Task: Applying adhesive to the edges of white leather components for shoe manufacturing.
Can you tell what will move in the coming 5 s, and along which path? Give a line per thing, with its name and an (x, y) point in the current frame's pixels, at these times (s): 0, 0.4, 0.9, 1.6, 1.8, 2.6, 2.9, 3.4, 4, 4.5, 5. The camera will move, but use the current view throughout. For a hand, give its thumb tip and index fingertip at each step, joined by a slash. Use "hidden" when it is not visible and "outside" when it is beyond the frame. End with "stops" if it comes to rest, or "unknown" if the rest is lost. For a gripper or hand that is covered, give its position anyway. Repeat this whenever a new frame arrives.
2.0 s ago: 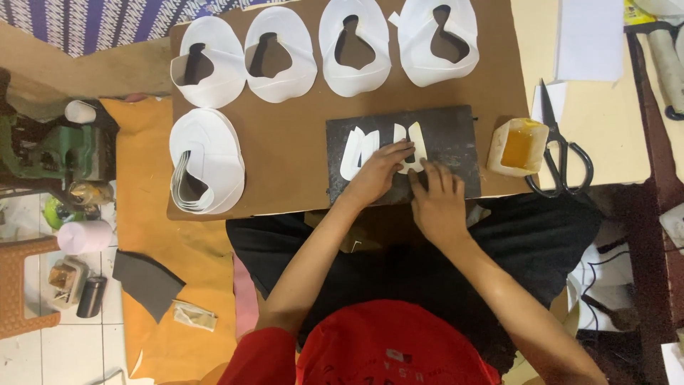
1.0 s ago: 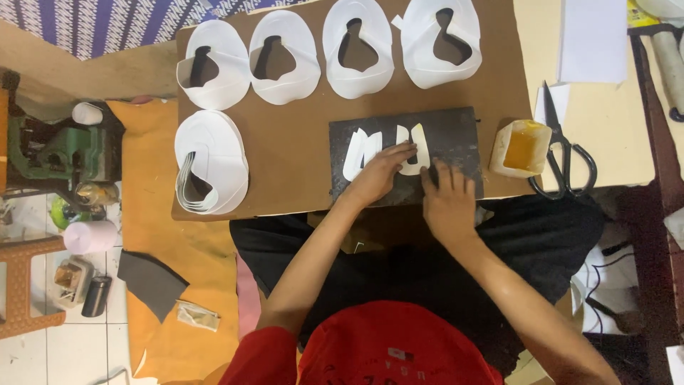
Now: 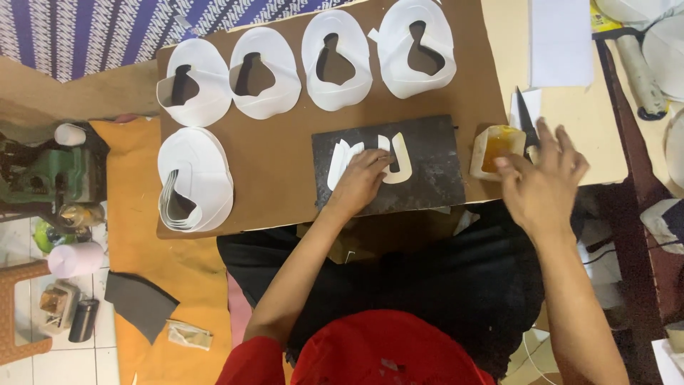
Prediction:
left hand: (383, 176)/(393, 161) (380, 171)/(379, 158) (382, 175)/(381, 160) (378, 173)/(375, 166) (369, 171)/(373, 167) (368, 172)/(372, 168) (369, 172)/(373, 168) (370, 172)/(374, 168) (370, 172)/(374, 167) (370, 172)/(374, 167) (364, 172)/(370, 159)
right hand: (501, 159)/(507, 158) (489, 178)/(506, 183) (396, 143)/(382, 138) (401, 157)/(382, 153) (403, 168)/(385, 166) (401, 155)/(382, 148) (405, 182)/(384, 177) (409, 186)/(389, 180) (400, 195)/(386, 179) (401, 197)/(391, 180) (426, 188)/(423, 173)

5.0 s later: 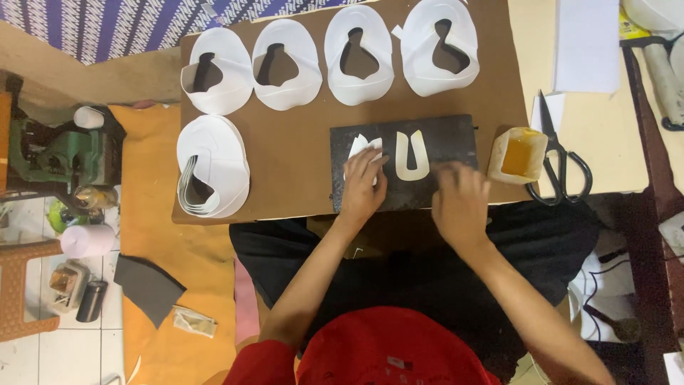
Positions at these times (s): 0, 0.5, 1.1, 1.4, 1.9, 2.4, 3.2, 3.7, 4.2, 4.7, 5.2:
white U-shaped leather piece: (411, 156) (411, 156) (409, 152) (411, 154) (410, 151) (406, 151) (307, 140) stops
white U-shaped leather piece: (361, 158) (361, 158) (361, 158) (361, 158) (361, 158) (361, 158) (361, 158) (361, 158) (361, 158) (353, 161) (415, 159)
left hand: (380, 171)/(388, 158) (379, 172)/(385, 175) (387, 173)/(392, 175) (394, 173)/(399, 173) (404, 172)/(396, 173) (403, 165)/(403, 162) (301, 158)/(301, 156) (288, 164)/(284, 158) (360, 178)/(341, 170) (357, 174)/(343, 179) (407, 164)/(402, 167)
right hand: (441, 190)/(439, 175) (447, 171)/(453, 145) (445, 171)/(449, 147) (448, 171)/(449, 149) (447, 168)/(448, 148) (452, 171)/(458, 154) (448, 173)/(453, 157) (449, 181)/(459, 160) (508, 169)/(525, 161) (523, 168)/(527, 159) (522, 185)/(531, 180)

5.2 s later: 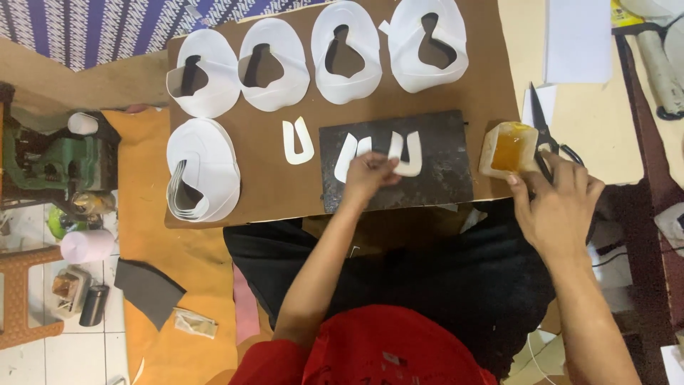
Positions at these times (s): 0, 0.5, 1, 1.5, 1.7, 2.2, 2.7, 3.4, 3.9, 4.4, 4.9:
left hand: (397, 160)/(393, 164) (402, 171)/(403, 153) (411, 175)/(415, 150) (411, 176)/(413, 151) (410, 176)/(412, 153) (401, 169)/(412, 154) (402, 171)/(411, 155) (400, 172)/(411, 153) (390, 192)/(395, 177) stops
right hand: (512, 179)/(522, 173) (513, 182)/(533, 168) (434, 149)/(418, 139) (433, 148)/(415, 139) (433, 146)/(414, 136) (437, 172)/(416, 164) (437, 178)/(415, 167) (435, 196)/(415, 180) (421, 202)/(408, 182) stops

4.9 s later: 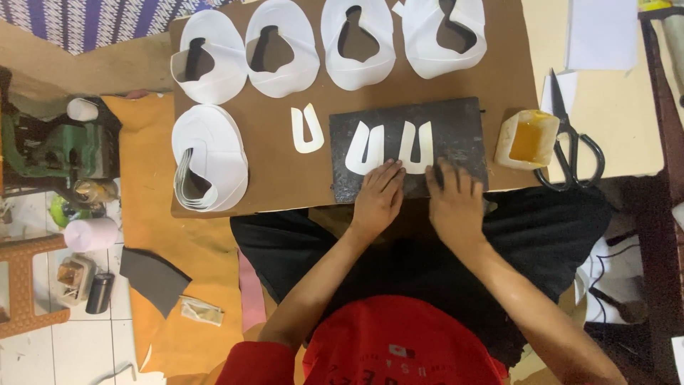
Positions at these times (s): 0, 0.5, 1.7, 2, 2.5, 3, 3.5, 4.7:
left hand: (401, 185)/(407, 170) (406, 192)/(405, 172) (404, 200)/(406, 171) (400, 199)/(404, 173) (401, 197)/(404, 170) (401, 197)/(403, 171) (401, 198)/(395, 185) (401, 198)/(395, 186)
right hand: (438, 192)/(427, 173) (503, 154)/(535, 149) (497, 176)/(529, 170) (499, 173)/(528, 177) (413, 142)/(403, 128) (412, 147)/(401, 134) (411, 162)/(400, 152) (422, 192)/(425, 171)

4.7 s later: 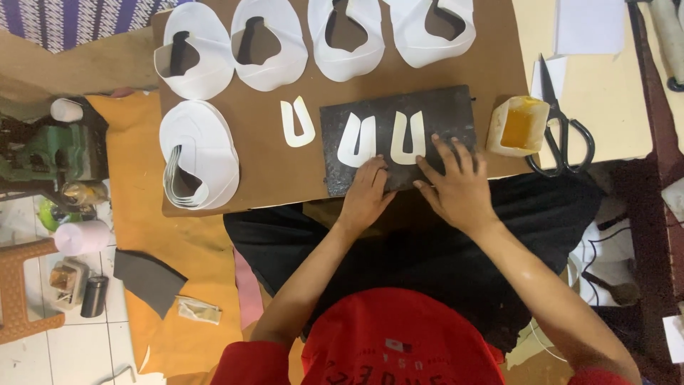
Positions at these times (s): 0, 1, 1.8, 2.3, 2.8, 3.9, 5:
left hand: (394, 189)/(388, 177) (392, 191)/(387, 177) (394, 190)/(386, 177) (394, 192)/(386, 177) (394, 191)/(388, 177) (377, 148)/(381, 152) (418, 158)/(415, 155)
right hand: (415, 182)/(418, 160) (393, 177)/(394, 160) (408, 138)/(397, 118) (408, 153)/(396, 132) (422, 186)/(402, 163) (448, 169)/(466, 130) (456, 171)/(470, 139)

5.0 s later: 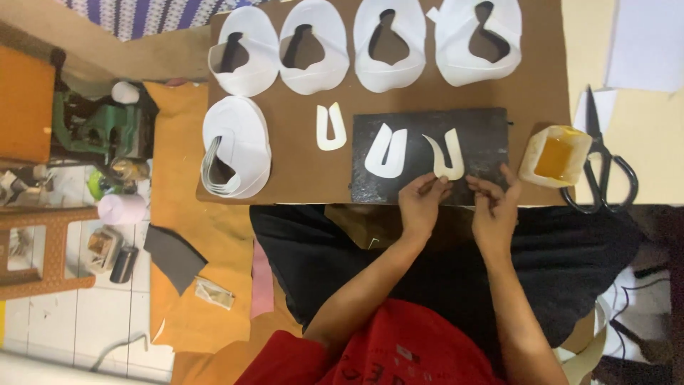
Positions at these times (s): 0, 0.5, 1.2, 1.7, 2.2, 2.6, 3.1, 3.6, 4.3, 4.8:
white U-shaped leather piece: (446, 155) (315, 135) (299, 134) stops
white U-shaped leather piece: (386, 151) (386, 151) (386, 151) (386, 151) (386, 151) (386, 151) (383, 150) (443, 137) (430, 155) (425, 159)
left hand: (447, 177)/(444, 174) (312, 147)/(308, 139) (295, 155)/(291, 153) (288, 154)/(285, 156) (383, 160)/(366, 153) (380, 164)/(368, 159) (379, 160)/(368, 163) (439, 153)/(436, 142) (421, 157)/(414, 163) (421, 164)/(400, 156)
right hand: (484, 196)/(503, 166) (477, 198)/(493, 168) (477, 195)/(490, 170) (475, 198)/(492, 170) (537, 182)/(565, 168) (533, 163)/(549, 168) (544, 184)/(561, 184) (551, 190)/(567, 180) (557, 196)/(574, 181) (557, 197)/(581, 178)

